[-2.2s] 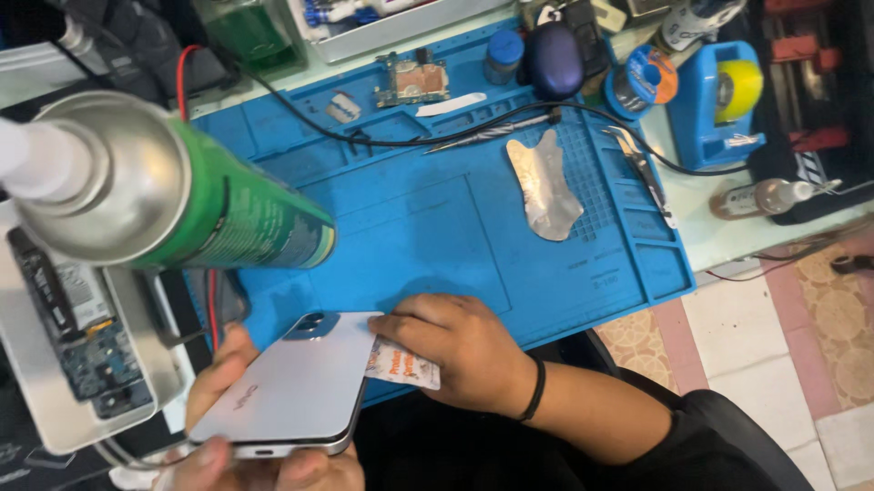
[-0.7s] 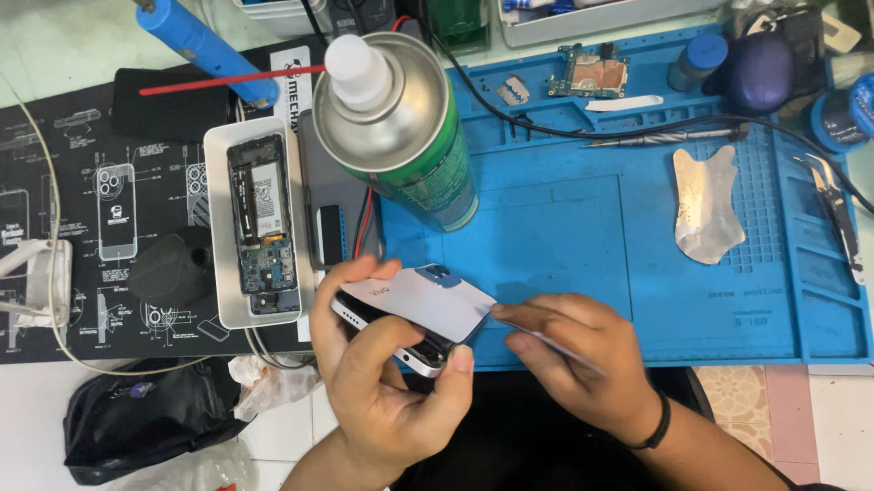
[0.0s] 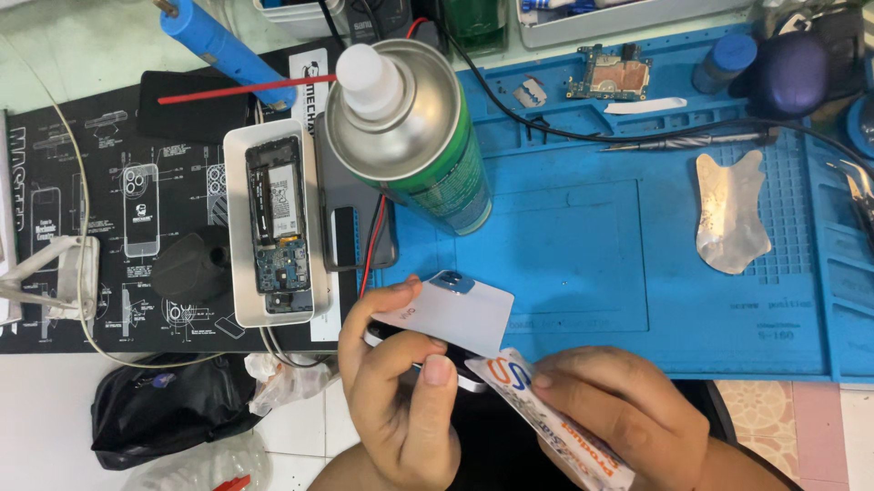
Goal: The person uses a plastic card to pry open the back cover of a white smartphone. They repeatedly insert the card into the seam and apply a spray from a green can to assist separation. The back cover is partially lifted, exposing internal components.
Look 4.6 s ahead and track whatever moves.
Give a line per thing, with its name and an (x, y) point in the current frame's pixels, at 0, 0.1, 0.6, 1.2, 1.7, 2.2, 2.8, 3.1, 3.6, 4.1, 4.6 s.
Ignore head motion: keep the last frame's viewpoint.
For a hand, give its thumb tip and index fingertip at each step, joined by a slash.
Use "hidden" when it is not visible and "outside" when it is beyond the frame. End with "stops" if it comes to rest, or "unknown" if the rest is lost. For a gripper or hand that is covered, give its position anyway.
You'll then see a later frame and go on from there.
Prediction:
white smartphone: (444, 325) (445, 323) (449, 322) (451, 326) (466, 332) (461, 336) (466, 335) stops
printed plastic card: (549, 420) (541, 417) (507, 414) (482, 419) (552, 417) (620, 258) (561, 267) stops
green spray can with red straw: (419, 145) (419, 145) (419, 145) (419, 145) (419, 145) (419, 145) (427, 142) (829, 337) (760, 427) (698, 417) (827, 367)
left hand: (435, 364)/(436, 342) (431, 363)/(433, 342) (424, 356)/(420, 338) (427, 341)/(419, 320) (450, 352)/(439, 334) (440, 358)/(433, 340) (444, 349)/(436, 331) (446, 355)/(439, 336) stops
right hand: (536, 414)/(552, 376) (536, 427)/(543, 372) (515, 413)/(520, 371) (518, 425)/(501, 376) (560, 428)/(564, 379) (630, 260)/(660, 224) (430, 193)/(447, 29) (690, 368)/(691, 252) (674, 387)/(766, 330) (626, 402)/(752, 335) (724, 356)/(781, 280)

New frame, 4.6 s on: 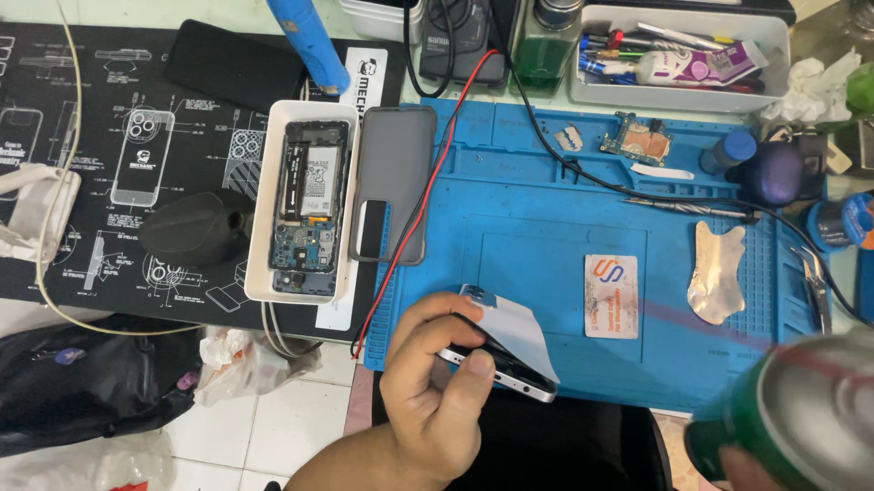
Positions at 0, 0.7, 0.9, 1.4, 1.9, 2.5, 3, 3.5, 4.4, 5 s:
white smartphone: (504, 344) (497, 344) (496, 344) (496, 342) (494, 343) (490, 331) (488, 330) (489, 322) (512, 316) (513, 313)
green spray can with red straw: (792, 416) (594, 174) (598, 170) (598, 170) (598, 170) (598, 170) (598, 170) (598, 170) (825, 423) (726, 393)
left hand: (479, 361)/(475, 339) (464, 366)/(462, 339) (465, 365)/(462, 339) (467, 366)/(462, 338) (518, 403)/(466, 330) (514, 388)/(476, 331) (504, 378)/(488, 320) (500, 372)/(486, 309) (538, 367)/(515, 304) (541, 361)/(521, 300)
right hand: (708, 398)/(759, 339) (544, 216)/(677, 107) (544, 234)/(708, 85) (544, 379)/(556, 367) (540, 363)/(558, 358) (537, 360)/(551, 358) (539, 347)/(559, 351) (570, 323)/(606, 301) (690, 373)/(715, 297) (655, 414)/(644, 355)

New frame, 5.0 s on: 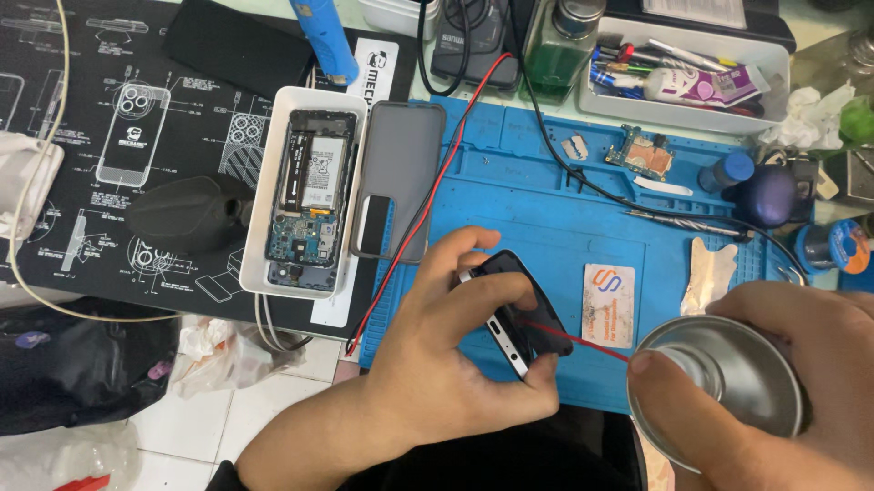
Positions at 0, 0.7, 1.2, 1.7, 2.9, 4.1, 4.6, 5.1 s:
green spray can with red straw: (716, 402) (765, 420) (722, 402) (713, 401) (785, 405) (669, 179) stops
left hand: (541, 365)/(527, 304) (540, 367)/(526, 300) (539, 365)/(534, 300) (544, 365)/(536, 295) (541, 358)/(536, 295) (531, 372)/(527, 299) (529, 369)/(536, 290) (524, 372)/(531, 289)
right hand: (645, 421)/(637, 363) (678, 409)/(664, 350) (667, 373)/(703, 362) (660, 420)/(631, 374) (700, 395)/(684, 330) (581, 355)/(612, 315) (567, 339)/(577, 333) (570, 337)/(581, 331)

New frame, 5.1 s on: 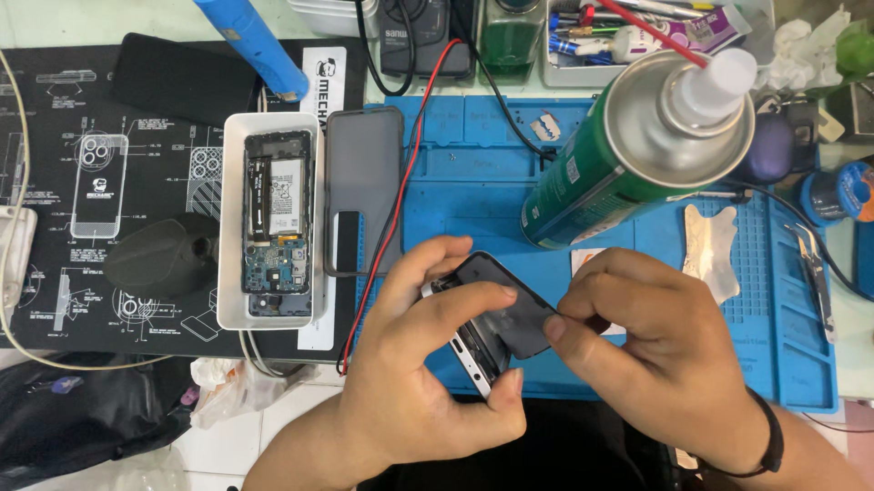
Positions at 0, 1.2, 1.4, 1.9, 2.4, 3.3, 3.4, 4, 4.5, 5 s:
white smartphone: (489, 322) (477, 322) (477, 321) (474, 321) (471, 324) (464, 325) (463, 327) (460, 327) (464, 327) (478, 335)
left hand: (511, 379)/(503, 293) (502, 368)/(477, 282) (502, 367)/(480, 281) (497, 368)/(475, 278) (492, 375)/(465, 276) (485, 377)/(451, 284) (485, 378)/(450, 285) (480, 378)/(446, 287) (480, 378)/(446, 283) (463, 391)/(434, 282)
right hand: (557, 335)/(568, 327) (522, 313)/(538, 307) (527, 310)/(542, 308) (529, 303)/(547, 304) (530, 304)/(545, 304) (527, 304)/(544, 305) (526, 305)/(543, 306) (529, 306)/(544, 307) (535, 303)/(553, 307) (571, 283)/(590, 289)

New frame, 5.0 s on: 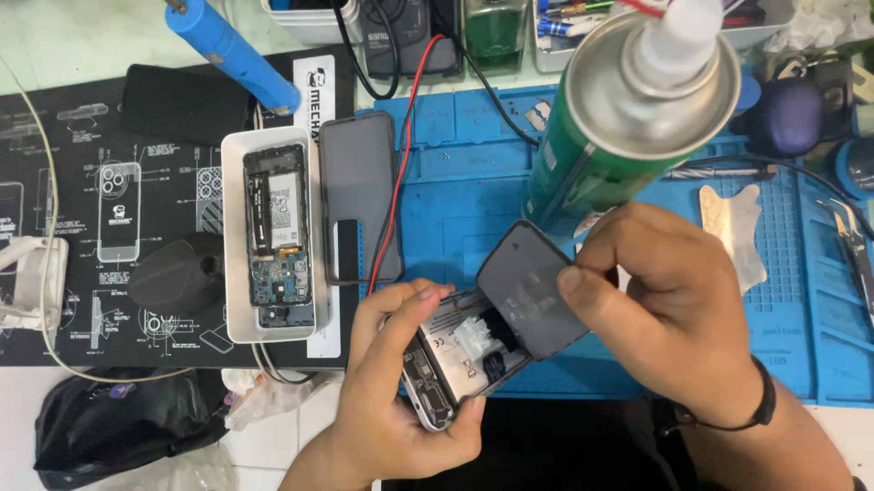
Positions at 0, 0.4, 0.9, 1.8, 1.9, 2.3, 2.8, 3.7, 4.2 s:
white smartphone: (475, 341) (471, 352) (462, 352) (455, 353) (454, 351) (443, 345) (392, 342) (404, 340) (410, 339)
printed plastic card: (587, 232) (587, 232) (587, 232) (587, 232) (587, 232) (587, 232) (587, 232) (619, 320) (541, 382)
left hand: (467, 396)/(426, 290) (477, 407)/(428, 305) (475, 408)/(403, 310) (453, 425)/(347, 328) (449, 424)/(338, 324) (448, 406)/(310, 320) (463, 339)/(364, 286) (481, 329)/(391, 286) (491, 331)/(404, 285)
right hand: (569, 283)/(591, 288) (540, 333)/(563, 327) (535, 375)/(540, 333) (537, 360)/(547, 276) (540, 358)/(549, 277) (543, 343)/(543, 280) (487, 358)/(482, 300) (581, 332)/(583, 320) (512, 377)/(519, 347)

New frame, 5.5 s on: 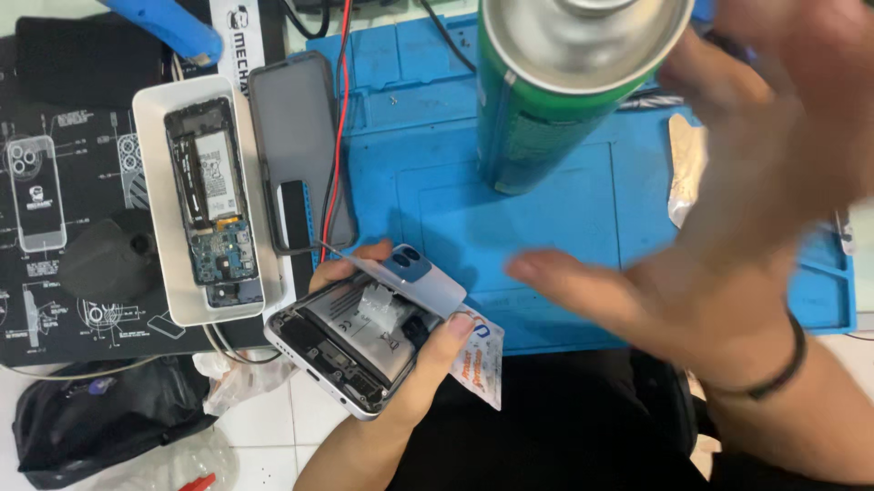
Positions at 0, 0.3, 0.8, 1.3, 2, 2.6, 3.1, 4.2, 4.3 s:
white smartphone: (366, 325) (363, 336) (373, 321) (374, 321) (375, 321) (376, 318) (369, 330) (392, 320) (391, 320)
printed plastic card: (472, 356) (469, 361) (485, 359) (486, 359) (485, 358) (485, 357) (487, 350) (494, 354) (494, 356)
green spray can with red straw: (560, 76) (563, 101) (672, 378) (632, 393) (635, 393) (796, 247) (709, 102) stops
left hand: (459, 326)/(356, 262) (453, 335)/(361, 268) (472, 316)/(368, 255) (474, 317)/(370, 256) (472, 318)/(366, 258) (469, 317)/(362, 259) (468, 316)/(355, 271) (485, 331)/(380, 260) (490, 331)/(381, 262)
right hand: (525, 264)/(704, 72) (552, 201)/(643, 28) (671, 427)/(618, 298) (633, 440)/(553, 314) (637, 440)/(553, 313) (759, 284)/(757, 213) (655, 196)/(728, 114) (477, 339)/(482, 306) (476, 341)/(481, 307)

